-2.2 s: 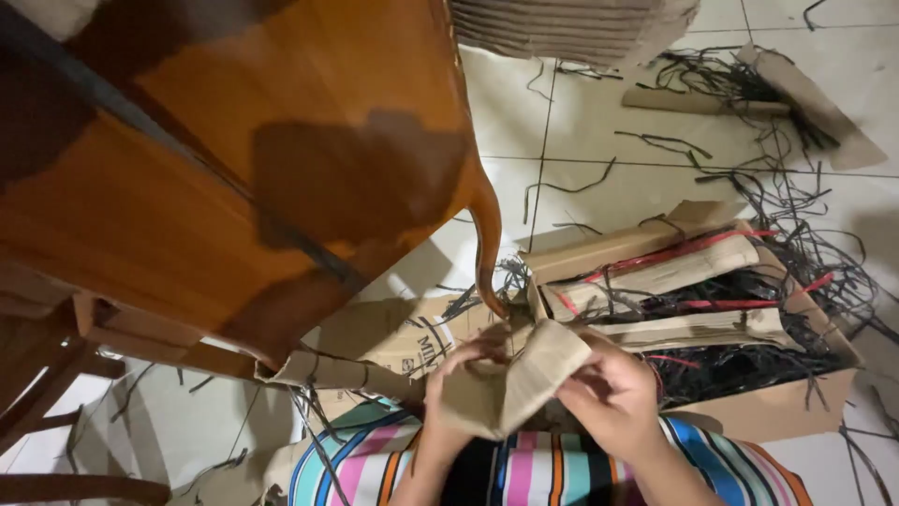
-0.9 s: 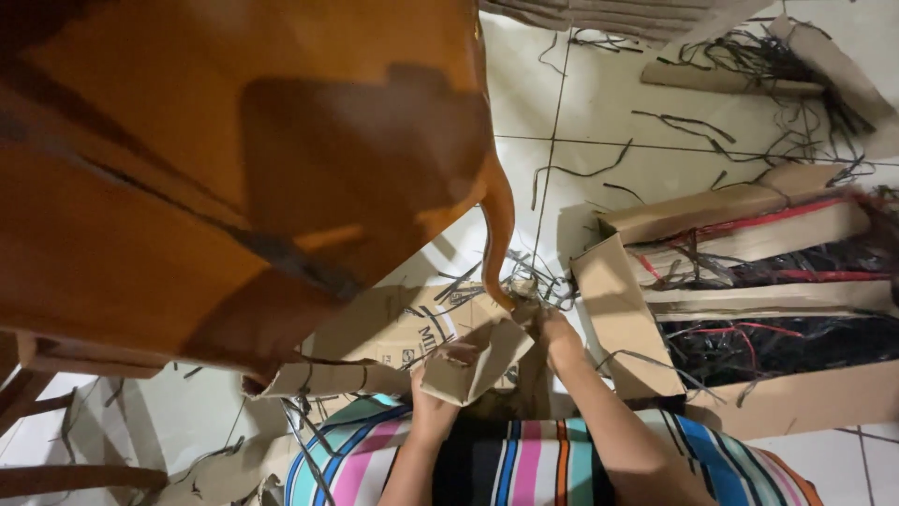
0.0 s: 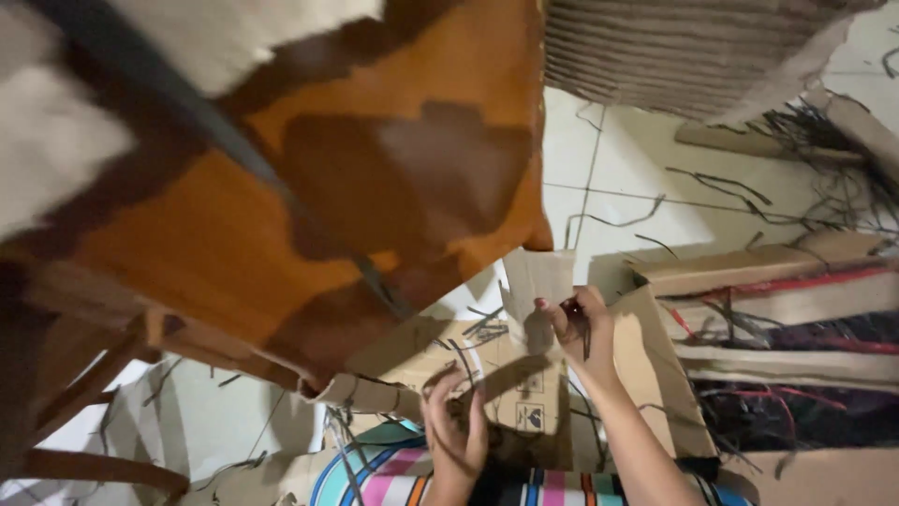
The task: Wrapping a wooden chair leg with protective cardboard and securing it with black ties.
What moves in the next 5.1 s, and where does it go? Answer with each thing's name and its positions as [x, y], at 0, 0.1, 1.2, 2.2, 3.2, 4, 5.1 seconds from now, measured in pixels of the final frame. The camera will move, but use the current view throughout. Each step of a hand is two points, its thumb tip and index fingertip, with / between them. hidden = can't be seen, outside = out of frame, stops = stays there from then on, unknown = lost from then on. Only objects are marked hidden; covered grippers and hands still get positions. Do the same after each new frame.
folded brown cardboard piece: [537, 292] [530, 297] [562, 343] [605, 378] [641, 372] [630, 380] [643, 392]
black plastic tie: [580, 323] [572, 317] [594, 368] [659, 407] [786, 394] [723, 390] [689, 390]
left hand: [475, 394]/[461, 375] [457, 415]/[438, 408] [410, 411]/[413, 410] [446, 409]/[387, 386] [652, 399]/[621, 347] [620, 354]/[630, 351] [645, 387]/[649, 385]
right hand: [554, 306]/[581, 324] [545, 298]/[560, 311] [580, 358]/[577, 336] [622, 395]/[633, 382] [790, 400]/[782, 375] [678, 356]/[672, 349] [713, 393]/[706, 369]

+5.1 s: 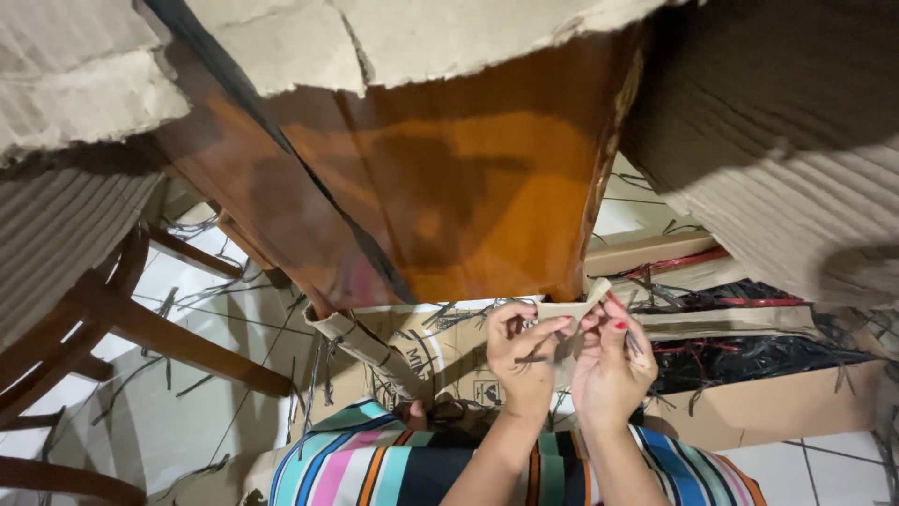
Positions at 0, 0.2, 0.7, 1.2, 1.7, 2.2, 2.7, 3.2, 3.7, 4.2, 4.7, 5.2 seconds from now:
folded brown cardboard piece: [566, 335] [571, 338] [573, 338] [575, 349] [580, 341] [616, 347] [605, 346] [619, 355] [600, 319] stops
black plastic tie: [597, 323] [591, 324] [599, 318] [593, 322] [595, 321] [602, 310] [603, 317] [589, 320] [570, 322] [583, 321] [564, 323] [559, 322]
left hand: [561, 322]/[562, 317] [562, 322]/[569, 325] [574, 314]/[584, 316] [569, 315]/[580, 316] [569, 319]/[593, 321] [583, 316]/[595, 297] [566, 342]/[596, 305] [589, 328]/[579, 333] [559, 319]/[568, 317] [568, 353]/[586, 352] [560, 357]/[574, 349] [559, 353]/[569, 341]
right hand: [614, 322]/[610, 306] [623, 326]/[624, 309] [649, 295]/[640, 280] [630, 335]/[610, 338] [624, 324]/[603, 334] [636, 334]/[615, 326] [618, 354]/[597, 339] [607, 324]/[599, 315] [586, 343]/[583, 338] [582, 323]/[584, 312] [578, 340]/[579, 321] [575, 339]/[589, 320]

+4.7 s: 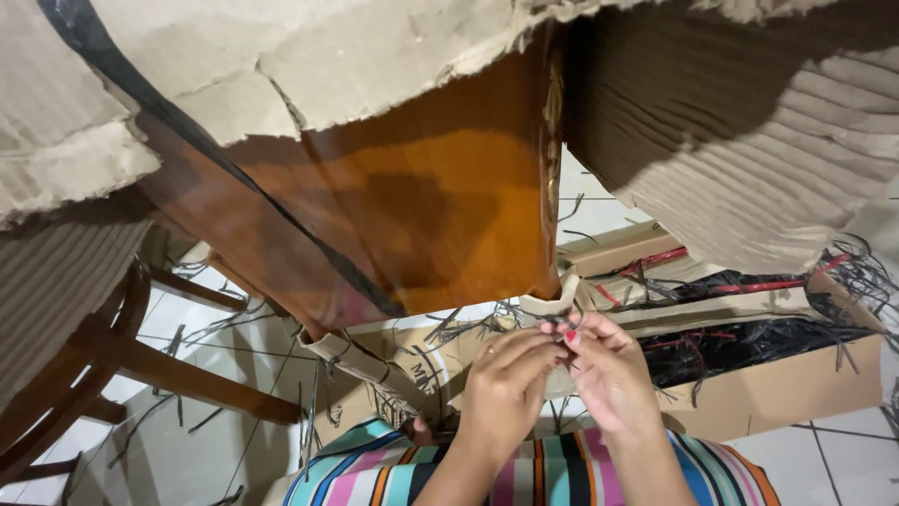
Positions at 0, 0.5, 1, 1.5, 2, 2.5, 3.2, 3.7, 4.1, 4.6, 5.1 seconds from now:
left hand: [552, 358]/[563, 349] [550, 355]/[559, 341] [569, 363]/[580, 356] [571, 361]/[583, 356] [526, 339]/[532, 347] [499, 335]/[504, 329] [532, 339]/[527, 325] [557, 331]/[554, 329] [560, 325]/[556, 323] [558, 328]/[556, 338] [544, 316]/[539, 299]
right hand: [569, 340]/[568, 321] [567, 339]/[579, 320] [576, 331]/[575, 316] [583, 328]/[569, 329] [594, 313]/[592, 314] [610, 294]/[615, 287] [569, 317]/[567, 315] [579, 315]/[574, 309] [596, 347]/[596, 356] [573, 340]/[573, 330] [578, 326]/[561, 324]

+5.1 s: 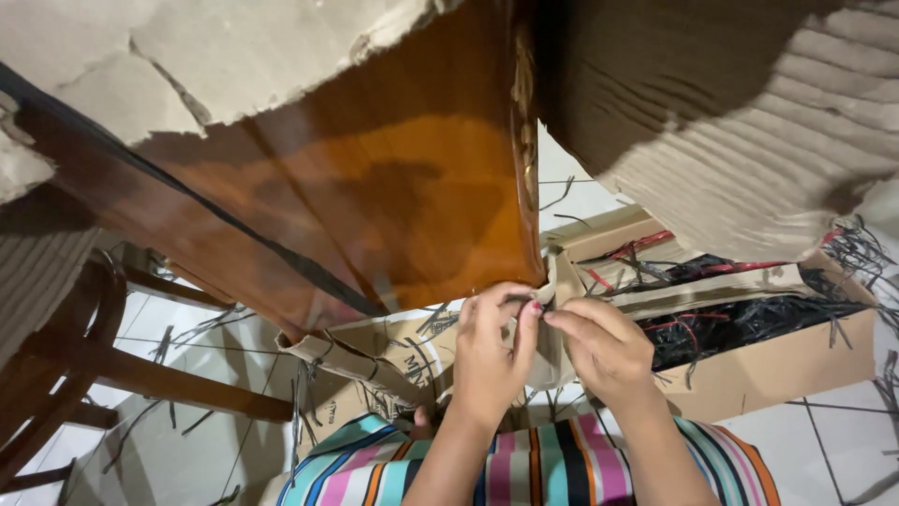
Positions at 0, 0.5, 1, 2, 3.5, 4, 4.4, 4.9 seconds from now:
left hand: [532, 309]/[526, 291] [542, 320]/[516, 313] [541, 315]/[518, 313] [525, 328]/[521, 321] [517, 311]/[523, 325] [530, 302]/[526, 310] [530, 305]/[530, 311] [523, 308]/[524, 308]
right hand: [567, 318]/[550, 316] [564, 313]/[551, 309] [552, 315]/[550, 319] [551, 319]/[545, 311] [563, 297]/[568, 303] [564, 316]/[580, 317] [603, 304]/[604, 306] [579, 339]/[576, 347]

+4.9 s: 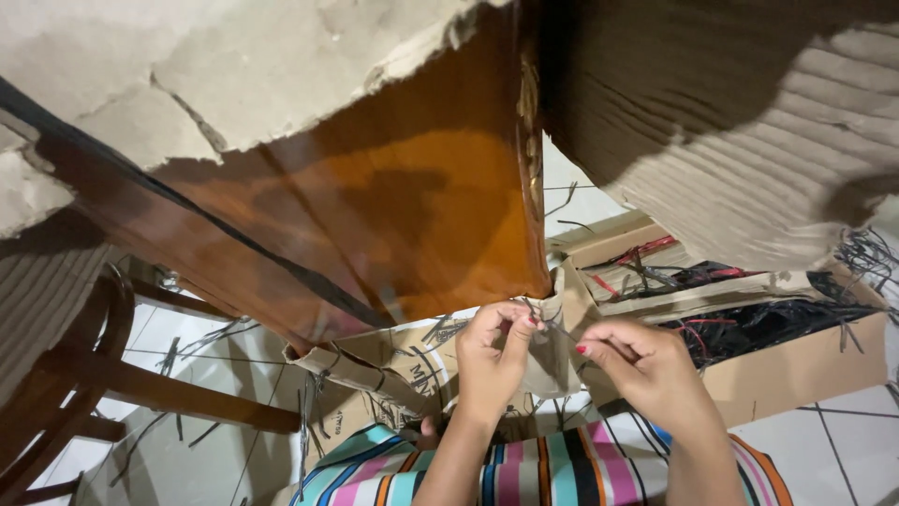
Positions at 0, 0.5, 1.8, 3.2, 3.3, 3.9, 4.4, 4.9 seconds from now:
black plastic tie: [555, 326] [550, 322] [540, 319] [534, 319] [534, 318] [536, 321] [536, 327] [533, 332]
left hand: [529, 315]/[530, 316] [520, 313]/[526, 323] [537, 327]/[525, 341] [537, 330]/[507, 306] [537, 332]/[506, 306] [539, 328]/[497, 304] [535, 340]/[496, 340] [532, 348]/[501, 361]
right hand: [585, 345]/[582, 353] [598, 323]/[584, 338] [559, 328]/[555, 324] stops

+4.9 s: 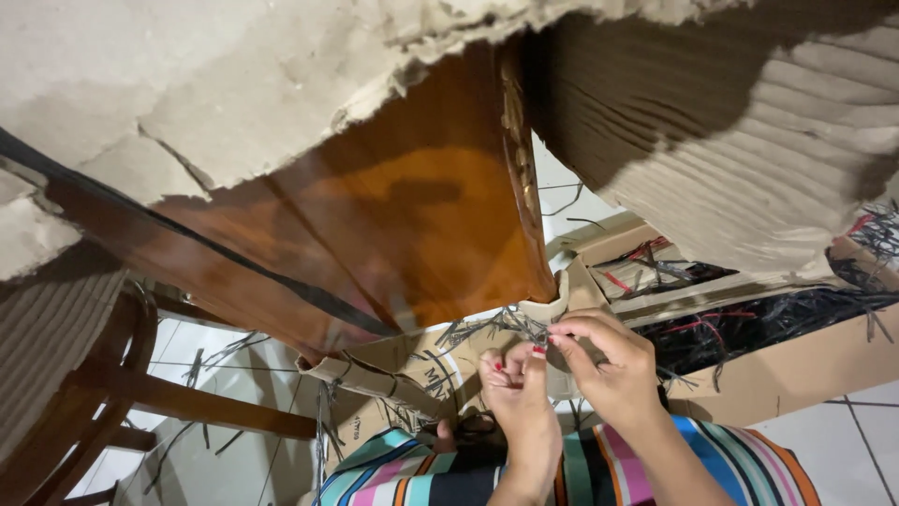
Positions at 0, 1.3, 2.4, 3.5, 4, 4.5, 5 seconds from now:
folded brown cardboard piece: [553, 340] [553, 340] [553, 340] [545, 324] [548, 306] [559, 312] [559, 312]
black plastic tie: [538, 335] [546, 333] [554, 319] [535, 293] stops
left hand: [537, 351]/[506, 365] [541, 348]/[507, 354] [518, 335]/[498, 342] [548, 418]/[536, 372] [570, 460]/[574, 455] [565, 467]/[568, 472] [566, 471]/[565, 476]
right hand: [559, 334]/[554, 332] [567, 334]/[561, 330] [586, 316]/[586, 311] [530, 356]/[531, 339] [523, 341]/[534, 343] [582, 406]/[583, 392] [536, 433]/[542, 438]

